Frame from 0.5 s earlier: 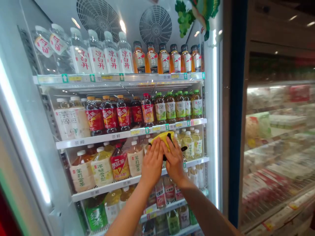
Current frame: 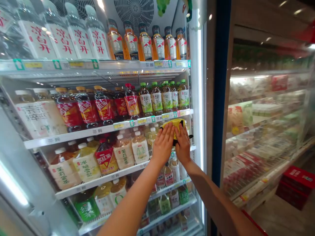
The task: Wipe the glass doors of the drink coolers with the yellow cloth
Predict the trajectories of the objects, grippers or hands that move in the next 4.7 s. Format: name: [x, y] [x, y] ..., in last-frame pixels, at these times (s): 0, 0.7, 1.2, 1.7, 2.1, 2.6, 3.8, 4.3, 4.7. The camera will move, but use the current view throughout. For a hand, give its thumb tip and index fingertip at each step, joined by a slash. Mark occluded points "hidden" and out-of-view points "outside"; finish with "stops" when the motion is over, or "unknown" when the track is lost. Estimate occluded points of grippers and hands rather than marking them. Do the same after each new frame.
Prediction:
yellow cloth with black trim: [174, 126] [186, 125] [195, 122] [201, 124] [200, 123] [203, 131] [188, 145] [181, 148] [162, 144]
left hand: [167, 140]/[173, 127] [179, 137]/[186, 126] [186, 139]/[194, 127] [193, 142]/[200, 129] [192, 140]/[197, 127] [192, 150]/[197, 138] [172, 153]/[171, 139] [162, 165]/[157, 150] [156, 165]/[143, 150]
right hand: [179, 140]/[176, 127] [186, 135]/[187, 123] [196, 129]/[196, 119] [202, 129]/[204, 119] [202, 122]/[202, 113] [202, 130]/[209, 121] [187, 150]/[185, 142] [180, 155]/[181, 145] [163, 153]/[159, 142]

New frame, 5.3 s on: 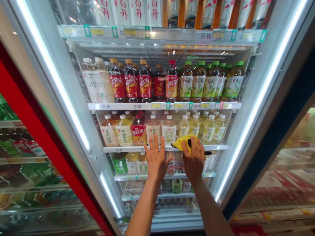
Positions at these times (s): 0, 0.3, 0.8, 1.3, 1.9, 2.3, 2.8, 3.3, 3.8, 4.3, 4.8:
yellow cloth with black trim: [185, 143] [181, 126] [171, 128] [160, 136] [138, 128] [129, 153] [106, 146] [92, 146] [87, 151] [82, 161] [82, 164]
left hand: [169, 156]/[162, 137] [157, 155]/[148, 137] [146, 157]/[134, 139] [136, 161]/[122, 140] [122, 161]/[106, 143] [116, 163]/[101, 144] [107, 166]/[95, 146] [96, 168]/[83, 151] [87, 174]/[85, 159] [86, 183]/[87, 168] [83, 190]/[82, 173]
right hand: [186, 151]/[183, 140] [177, 136]/[181, 122] [170, 138]/[172, 123] [160, 146]/[156, 134] [142, 141]/[134, 124] [135, 161]/[123, 149] [112, 156]/[97, 143] [99, 156]/[82, 144] [91, 160]/[74, 151] [83, 166]/[72, 160] [82, 169]/[72, 164]

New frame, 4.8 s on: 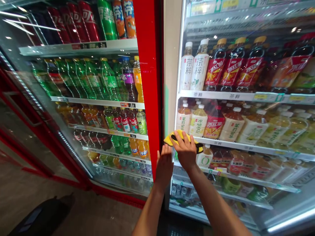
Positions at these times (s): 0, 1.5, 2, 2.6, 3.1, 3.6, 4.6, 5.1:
yellow cloth with black trim: [176, 139] [208, 147] [226, 149] [261, 145] [287, 149] [307, 154] outside outside
left hand: [170, 160]/[171, 147] [191, 156]/[190, 142] [208, 154]/[209, 140] [225, 156]/[230, 141] [243, 159]/[250, 144] [264, 161]/[278, 146] [309, 170]/outside [309, 173]/outside
right hand: [175, 144]/[169, 137] [210, 153]/[202, 143] [228, 154]/[222, 144] [258, 152]/[258, 139] [281, 156]/[285, 142] [305, 163]/[312, 149] outside outside

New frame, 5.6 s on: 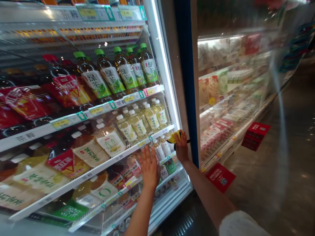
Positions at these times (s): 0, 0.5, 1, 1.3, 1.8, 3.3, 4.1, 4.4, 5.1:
yellow cloth with black trim: [175, 138] [179, 128] [184, 135] [180, 140] [179, 147] [185, 153] [181, 148] [183, 143] [169, 160]
left hand: [155, 162]/[153, 148] [166, 157]/[165, 142] [169, 159]/[170, 144] [170, 160]/[172, 146] [167, 167]/[171, 155] [171, 166]/[171, 158] [171, 167]/[171, 160] [171, 168]/[171, 160] [161, 175]/[157, 170]
right hand: [178, 142]/[175, 132] [182, 133]/[179, 123] [185, 139]/[182, 130] [182, 145]/[179, 136] [180, 152]/[180, 142] [186, 156]/[183, 149] [184, 151]/[181, 146] [184, 147]/[183, 141] [171, 161]/[167, 160]

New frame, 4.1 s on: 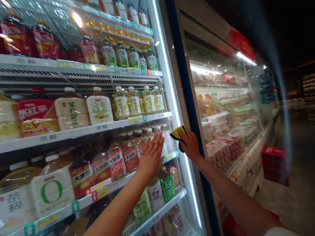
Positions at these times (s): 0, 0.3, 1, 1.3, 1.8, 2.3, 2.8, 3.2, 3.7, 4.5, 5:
yellow cloth with black trim: [178, 134] [180, 125] [161, 141] [151, 126] [137, 130] [126, 140] [108, 157] [88, 167] [46, 176] outside outside
left hand: [164, 156]/[165, 138] [164, 158]/[164, 138] [148, 162]/[143, 143] [137, 160]/[129, 142] [119, 168]/[116, 147] [106, 174]/[102, 152] [103, 174]/[103, 152] [82, 191]/[80, 167] [39, 208]/[31, 181] outside outside
right hand: [182, 139]/[178, 130] [182, 132]/[180, 120] [164, 147]/[158, 136] [152, 134]/[148, 122] [141, 137]/[134, 127] [132, 146]/[122, 135] [116, 165]/[105, 156] [99, 177]/[77, 172] [57, 189]/[27, 185] [5, 192]/outside outside

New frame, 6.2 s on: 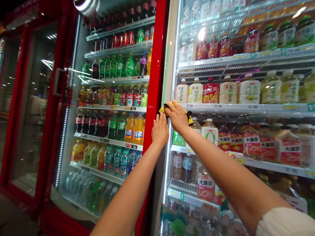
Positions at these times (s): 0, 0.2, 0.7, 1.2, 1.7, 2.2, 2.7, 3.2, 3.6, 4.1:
yellow cloth with black trim: [167, 109] [170, 120] [171, 132] [168, 142] [180, 133] [195, 124] [220, 124] [239, 127] [259, 131] [278, 138]
left hand: [165, 125]/[165, 113] [168, 137]/[167, 125] [168, 150]/[167, 137] [168, 158]/[167, 145] [177, 153]/[176, 137] [189, 144]/[191, 127] [209, 149]/[209, 131] [224, 146]/[222, 127] [236, 147]/[236, 128] [246, 151]/[244, 132]
right hand: [167, 113]/[163, 110] [170, 125]/[164, 123] [171, 138]/[166, 135] [171, 149]/[166, 144] [179, 142]/[174, 138] [192, 134]/[185, 126] [222, 133]/[213, 124] [242, 135]/[233, 124] [260, 140]/[248, 130] [279, 148]/[265, 138]

